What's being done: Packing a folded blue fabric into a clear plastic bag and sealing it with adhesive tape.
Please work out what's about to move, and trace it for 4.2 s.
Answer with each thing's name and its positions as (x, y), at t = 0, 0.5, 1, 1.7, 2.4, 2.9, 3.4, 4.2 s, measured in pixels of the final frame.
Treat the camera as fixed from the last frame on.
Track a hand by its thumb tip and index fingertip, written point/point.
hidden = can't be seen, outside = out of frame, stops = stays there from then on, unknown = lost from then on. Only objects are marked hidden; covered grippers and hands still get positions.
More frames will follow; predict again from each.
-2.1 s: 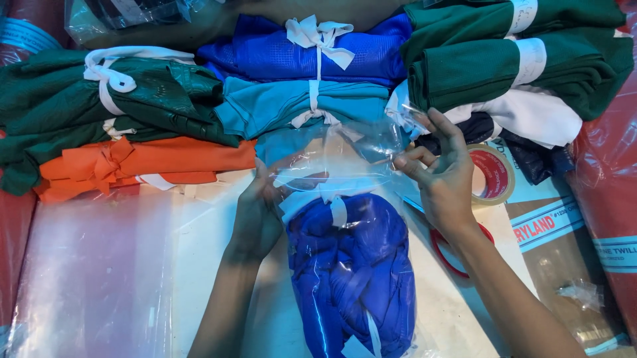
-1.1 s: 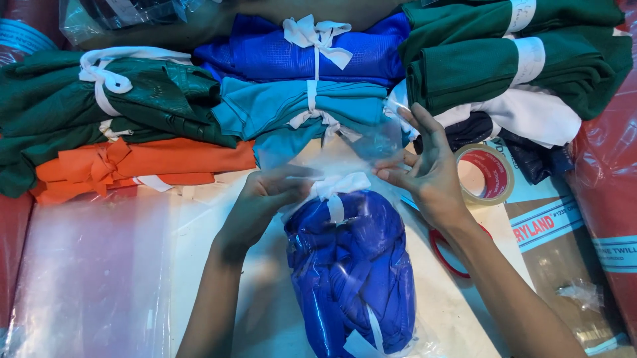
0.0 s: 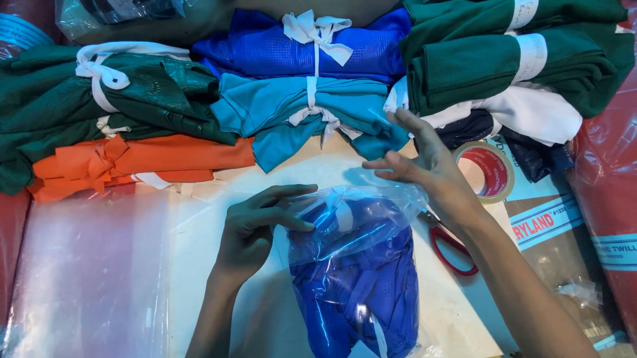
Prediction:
strip of clear adhesive tape: (381, 116) (377, 125) (387, 138) (388, 137) (402, 125) (396, 125) stops
left hand: (260, 234)/(311, 224) (242, 189)/(275, 178) (314, 243)/(301, 190) (317, 237)/(314, 209) (308, 241)/(306, 210) (298, 231)/(304, 206) (295, 210)/(309, 208) (299, 222)/(300, 201)
right hand: (388, 157)/(397, 109) (371, 218)/(390, 124) (381, 226)/(403, 140) (402, 206)/(403, 140) (411, 188)/(426, 128) (400, 187)/(416, 127) (387, 181)/(410, 123) (392, 175)/(417, 122)

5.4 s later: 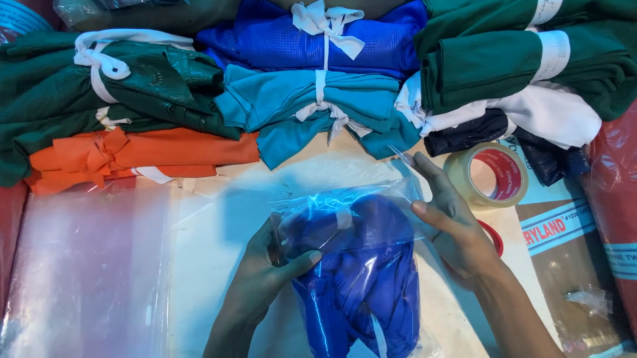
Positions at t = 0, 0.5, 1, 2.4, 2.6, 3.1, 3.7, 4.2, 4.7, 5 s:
strip of clear adhesive tape: (400, 155) (400, 155) (410, 160) (349, 220) (349, 218) (348, 219) (350, 225) (352, 234) (353, 235) (356, 239)
left hand: (318, 248)/(306, 209) (298, 219)/(234, 190) (371, 276)/(360, 238) (341, 245)/(342, 212) (350, 250)/(340, 210) (350, 248)/(346, 218) (345, 244)/(344, 236) (348, 254)/(343, 234) (349, 251)/(335, 227) (358, 266)/(361, 246)
right hand: (417, 205)/(414, 156) (384, 231)/(415, 156) (401, 208)/(423, 156) (363, 236)/(359, 215) (360, 237)/(357, 211) (361, 239)/(357, 212) (357, 239)/(355, 206) (366, 244)/(367, 225) (368, 246)/(371, 229) (368, 253)/(362, 242)

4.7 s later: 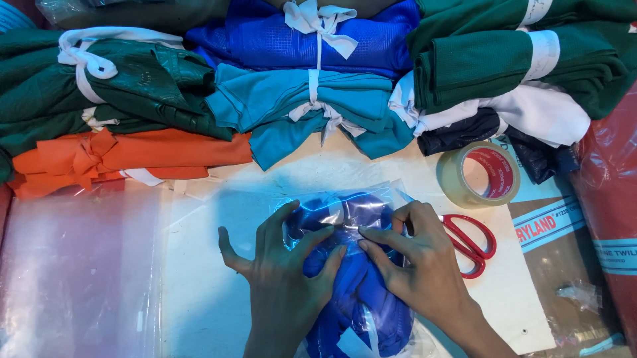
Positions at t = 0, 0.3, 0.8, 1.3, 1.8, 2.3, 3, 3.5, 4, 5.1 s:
clear plastic bag with folded blue fabric: (349, 272) (347, 272) (351, 273) (350, 272) (347, 272) (345, 273) (343, 272) (345, 273) (344, 273) (359, 291)
left hand: (343, 251)/(329, 226) (352, 266)/(355, 246) (337, 292)/(346, 248) (241, 221)/(248, 200) (258, 218)/(278, 182) (279, 215)/(291, 196) (274, 206)/(286, 198) (274, 210)/(285, 193) (257, 210)/(277, 197) (287, 223)/(299, 168)
right hand: (362, 245)/(365, 228) (362, 252)/(356, 241) (377, 259)/(353, 246) (442, 188)/(429, 179) (411, 197)/(388, 167) (380, 193)/(374, 175) (380, 188)/(376, 185) (384, 180)/(379, 179) (396, 176)/(389, 182) (464, 182)/(409, 163)

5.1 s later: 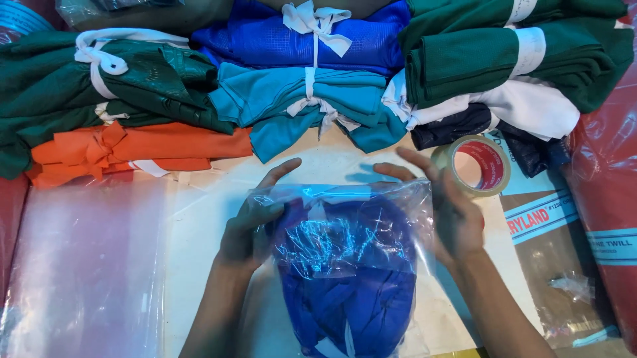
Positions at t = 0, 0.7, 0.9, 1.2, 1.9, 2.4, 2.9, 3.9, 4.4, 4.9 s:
clear plastic bag with folded blue fabric: (347, 271) (396, 260) (372, 235) (336, 199) (331, 227) (330, 228) (332, 230) (339, 235) (342, 224) (341, 216)
left hand: (280, 205)/(295, 159) (332, 162)/(342, 96) (287, 149)/(294, 122) (315, 195)/(306, 164) (296, 202)/(251, 180) (343, 233)/(327, 186) (280, 151)/(269, 150) (269, 163)/(286, 180) (272, 159)/(297, 153) (319, 172)/(306, 156)
right hand: (447, 169)/(397, 153) (393, 193)/(373, 186) (395, 193)/(378, 191) (388, 201)/(392, 185) (382, 216)/(389, 170) (356, 235)/(364, 175) (366, 153)/(371, 152) (400, 157)/(388, 151) (383, 161)/(387, 138) (363, 178)/(371, 141)

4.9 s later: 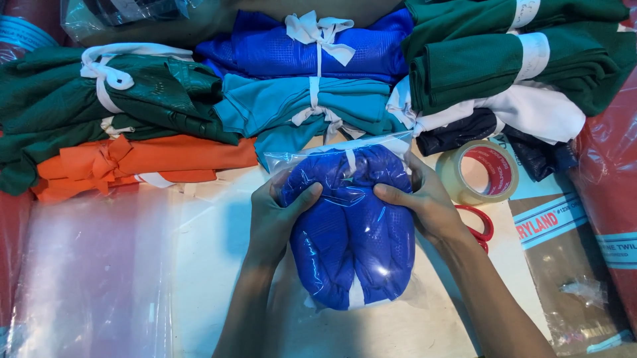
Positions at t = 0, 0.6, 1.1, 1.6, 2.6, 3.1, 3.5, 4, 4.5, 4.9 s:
clear plastic bag with folded blue fabric: (350, 225) (348, 222) (353, 216) (356, 216) (358, 215) (368, 218) (361, 215) (345, 201) (334, 190) (333, 187)
left hand: (328, 181)/(313, 165) (321, 178)/(307, 165) (294, 168)/(302, 153) (343, 200)/(326, 166) (338, 204)/(320, 164) (281, 188)/(321, 167) (293, 182)/(313, 178) (314, 179)/(298, 155) (314, 172)/(285, 154) (297, 179)/(270, 158)
right hand: (371, 186)/(378, 148) (364, 195)/(374, 158) (368, 189)/(378, 153) (373, 189)/(385, 152) (379, 185)/(386, 149) (393, 168)/(389, 154) (390, 169)/(389, 153) (384, 167)/(383, 140) (359, 187)/(368, 159) (365, 223)/(374, 156)

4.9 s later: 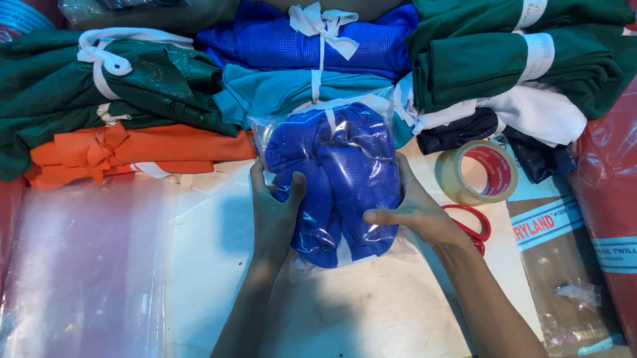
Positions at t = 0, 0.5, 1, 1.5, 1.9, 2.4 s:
clear plastic bag with folded blue fabric: (333, 182) (340, 162) (365, 163) (375, 185) (344, 238) (359, 264)
left hand: (298, 172)/(270, 151) (340, 209)/(315, 153) (302, 195)/(325, 172) (340, 205)/(286, 153) (249, 191)/(296, 178) (328, 230)/(326, 201)
right hand: (365, 219)/(376, 152) (380, 196)/(377, 145) (422, 171)/(405, 158) (380, 180)/(367, 154) (370, 232)/(406, 177) (382, 249)/(413, 187)

